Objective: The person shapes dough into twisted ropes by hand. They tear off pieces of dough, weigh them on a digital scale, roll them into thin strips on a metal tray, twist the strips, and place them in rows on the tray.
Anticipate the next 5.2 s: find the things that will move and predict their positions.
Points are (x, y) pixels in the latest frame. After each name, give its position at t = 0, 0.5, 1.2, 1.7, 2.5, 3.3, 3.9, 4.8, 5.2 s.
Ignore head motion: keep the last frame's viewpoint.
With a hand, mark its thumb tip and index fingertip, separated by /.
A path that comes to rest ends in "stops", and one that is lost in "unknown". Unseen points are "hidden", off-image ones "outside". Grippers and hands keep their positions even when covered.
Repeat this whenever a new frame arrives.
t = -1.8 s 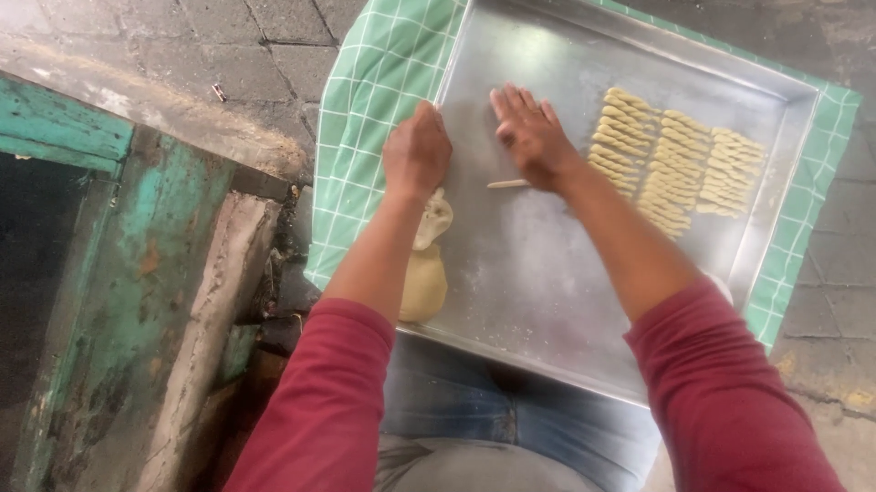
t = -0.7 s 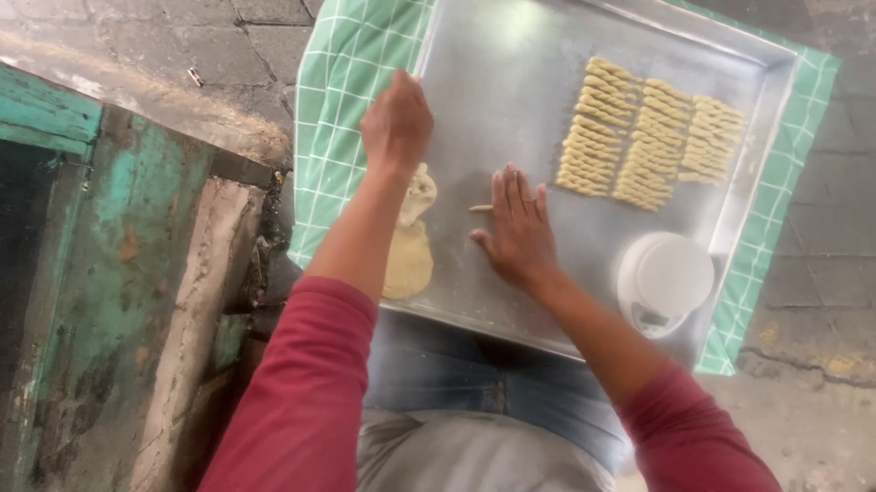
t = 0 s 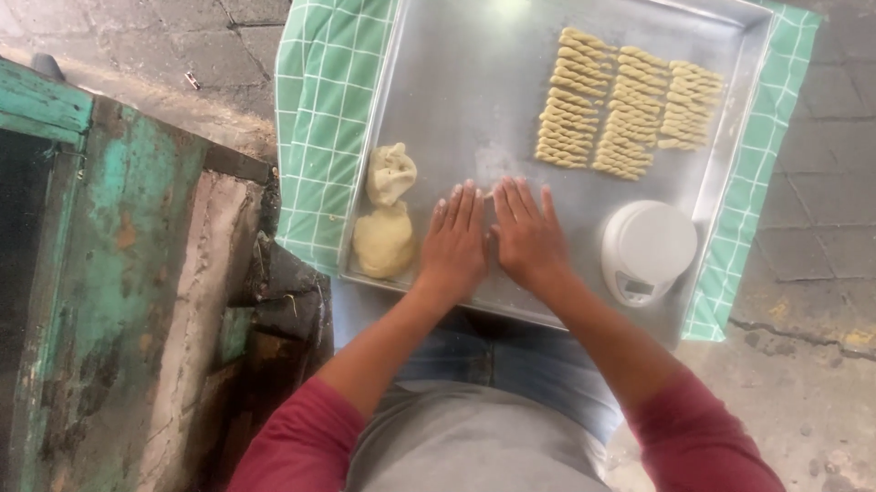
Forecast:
thin dough strip: (489, 195) (494, 205) (496, 219) (494, 226) (495, 219) (500, 217) (500, 225) (500, 221) (505, 221)
left hand: (487, 235)/(478, 196) (485, 250)/(478, 207) (490, 268)/(480, 223) (484, 278)/(478, 233) (486, 263)/(477, 218) (487, 256)/(475, 211) (474, 268)/(459, 221) (488, 262)/(488, 219) (494, 257)/(488, 216)
right hand: (493, 227)/(496, 189) (507, 223)/(505, 187) (498, 248)/(507, 209) (493, 267)/(494, 226) (498, 246)/(507, 209) (506, 243)/(522, 206) (513, 262)/(533, 222) (503, 249)/(508, 211) (509, 244)/(516, 207)

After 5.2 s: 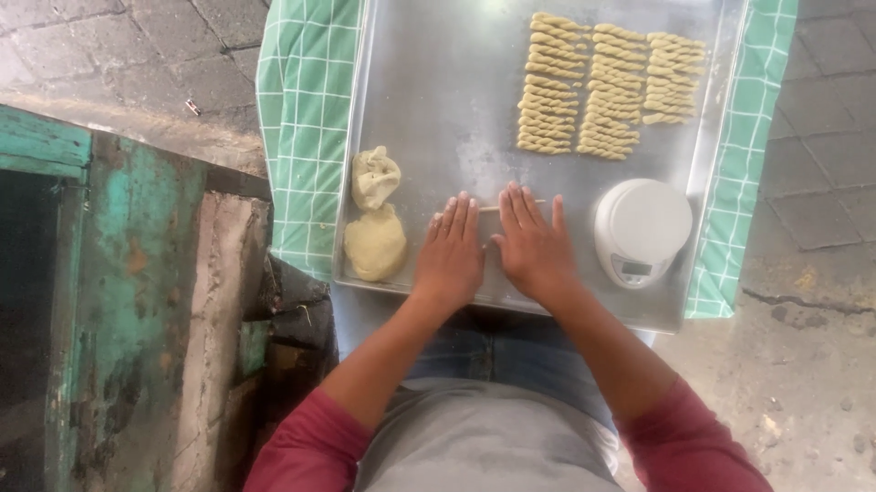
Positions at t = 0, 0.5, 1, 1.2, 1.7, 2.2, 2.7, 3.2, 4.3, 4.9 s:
thin dough strip: (490, 209) (493, 212) (496, 218) (496, 223) (492, 227) (497, 229) (500, 230) (494, 227) (492, 239) (508, 238)
left hand: (481, 247)/(472, 206) (480, 255)/(468, 214) (475, 266)/(460, 222) (478, 267)/(463, 223) (485, 268)/(481, 228) (478, 274)/(475, 232) (469, 272)/(466, 229) (441, 236)/(440, 224) (483, 260)/(492, 229) (488, 228)/(495, 229)
right hand: (496, 232)/(501, 195) (506, 239)/(516, 203) (515, 251)/(528, 212) (514, 252)/(528, 213) (498, 266)/(499, 226) (511, 267)/(515, 226) (523, 267)/(532, 228) (542, 232)/(547, 230) (486, 254)/(497, 249) (528, 250)/(523, 242)

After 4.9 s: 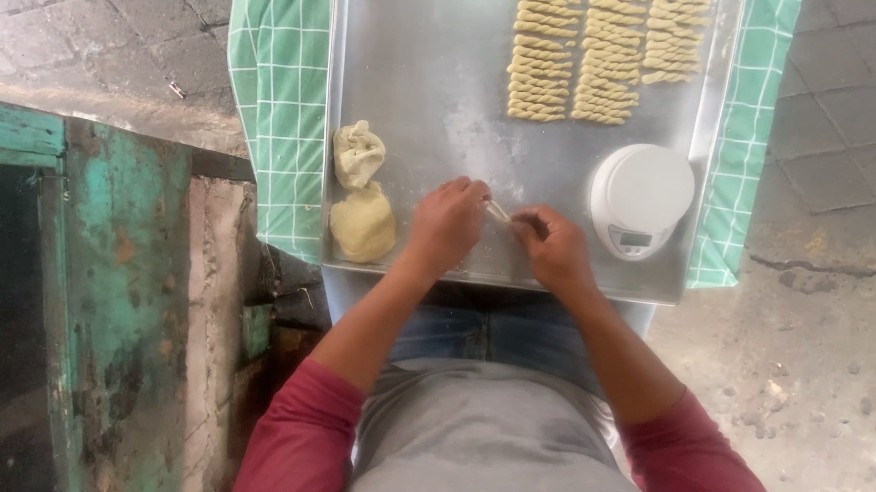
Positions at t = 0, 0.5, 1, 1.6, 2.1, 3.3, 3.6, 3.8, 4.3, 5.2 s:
thin dough strip: (498, 213) (495, 220) (500, 217) (496, 222) (496, 220) (491, 222) (502, 213) (583, 159) (673, 94) (675, 86)
left hand: (478, 203)/(485, 204) (476, 227)/(474, 227) (481, 217)/(479, 219) (474, 223)/(475, 220) (474, 223)/(469, 225) (466, 222)/(463, 224) (478, 217)/(475, 214) (551, 167)/(549, 163) (643, 86)/(640, 91) (641, 78)/(631, 93)
right hand: (519, 224)/(514, 216) (511, 223)/(513, 217) (511, 216)/(516, 215) (515, 216)/(516, 214) (513, 216)/(515, 212) (512, 216)/(515, 213) (521, 214)/(526, 214) (608, 154)/(613, 162) (696, 92)/(701, 94) (706, 118)/(705, 78)

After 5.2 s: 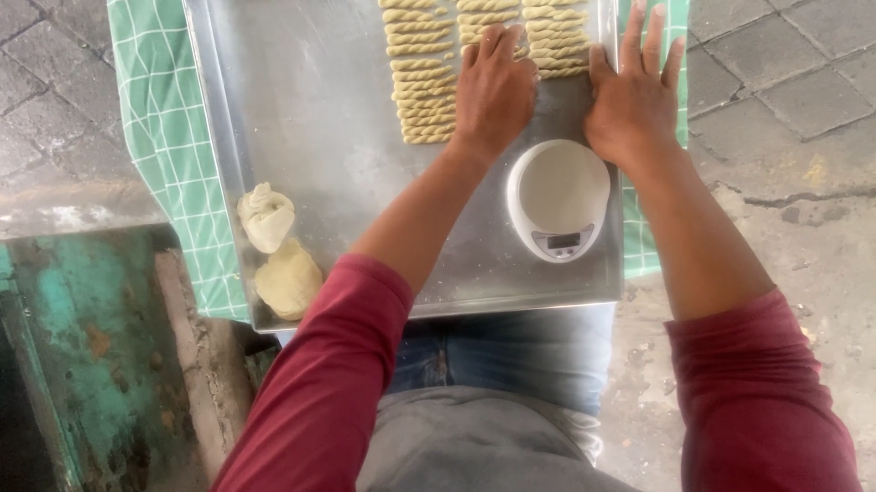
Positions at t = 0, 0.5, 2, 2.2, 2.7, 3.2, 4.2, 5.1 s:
rough dough lump: (266, 217) (266, 217) (266, 217) (266, 217) (271, 215) (318, 259) (352, 292) (355, 273)
left hand: (524, 72)/(519, 90) (525, 80)/(520, 97) (309, 207)/(261, 173) (296, 216)/(273, 185) (286, 186)/(283, 189) (282, 201)/(309, 232) (367, 342)/(339, 226) (384, 248)/(367, 258)
right hand: (605, 96)/(596, 53) (610, 111)/(588, 61) (440, 273)/(427, 239) (439, 273)/(430, 239) (436, 274)/(428, 242) (420, 284)/(417, 241) (419, 275)/(366, 212) (354, 312)/(357, 263)

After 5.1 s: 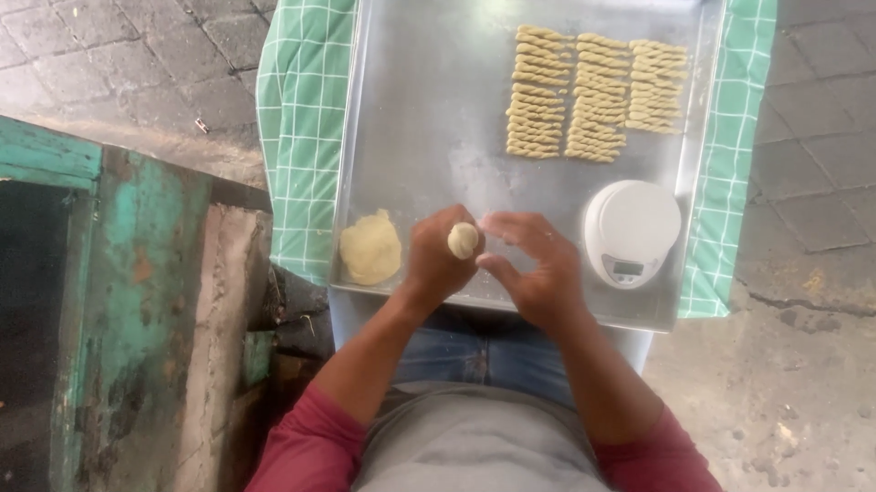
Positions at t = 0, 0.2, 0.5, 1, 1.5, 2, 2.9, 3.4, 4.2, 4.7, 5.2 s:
rough dough lump: (461, 242) (463, 243) (461, 238) (385, 183) (381, 184) stops
small dough piece: hidden hidden (470, 235) (480, 266) (499, 253) (500, 248) (496, 251) (502, 254) (642, 222) stops
left hand: (486, 229)/(471, 233) (480, 227)/(466, 235) (475, 224)/(464, 236) (412, 170)/(387, 171) (378, 179)/(375, 139) (391, 190)/(386, 142) (503, 254)/(502, 247) (499, 259)/(499, 253) (485, 241)/(487, 240) stops
right hand: (472, 268)/(487, 225) (455, 262)/(473, 227) (465, 242)/(477, 234) (477, 274)/(480, 262) (505, 260)/(512, 245) (505, 254)/(502, 235) (495, 254)/(500, 242) (498, 257)/(501, 253) (638, 222)/(648, 218) (485, 285)/(489, 279) (482, 285)/(489, 278)

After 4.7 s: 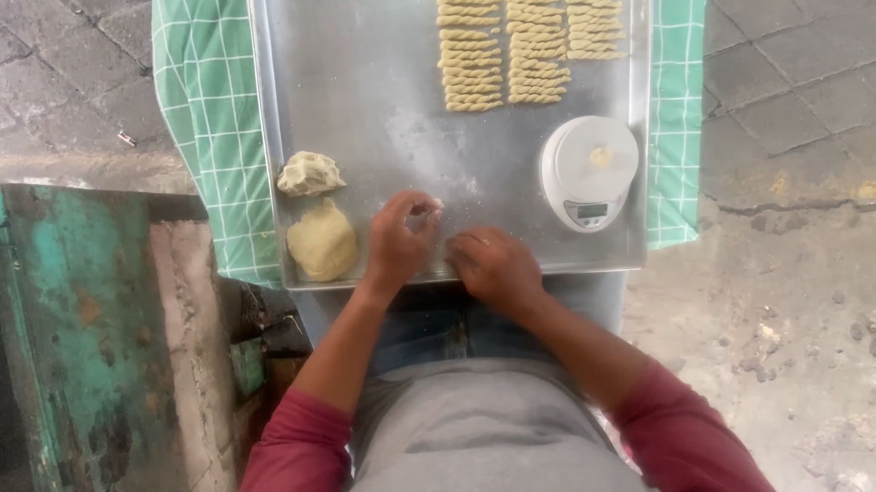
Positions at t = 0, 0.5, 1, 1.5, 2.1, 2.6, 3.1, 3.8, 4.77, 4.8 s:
rough dough lump: (309, 174) (309, 174) (309, 174) (309, 174) (319, 169) (320, 160) (328, 163) (317, 165) stops
small dough piece: (600, 157) (600, 157) (600, 157) (600, 157) (600, 157) (600, 157) (600, 157) (600, 157) (458, 196) (457, 199)
left hand: (437, 210)/(436, 204) (440, 210)/(439, 202) (381, 191)/(388, 192) (313, 173)/(312, 173) (336, 188)/(323, 173) (324, 165)/(312, 161) (348, 157)/(326, 146) (350, 144)/(331, 134) (457, 198)/(454, 193) (454, 197)/(450, 193)
right hand: (450, 255)/(452, 248) (446, 255)/(452, 247) (446, 256)/(451, 247) (442, 255)/(449, 247) (442, 257)/(447, 247) (443, 256)/(446, 246) (442, 257)/(447, 247) (581, 156)/(598, 142) (470, 192)/(465, 192) (469, 194)/(463, 192)

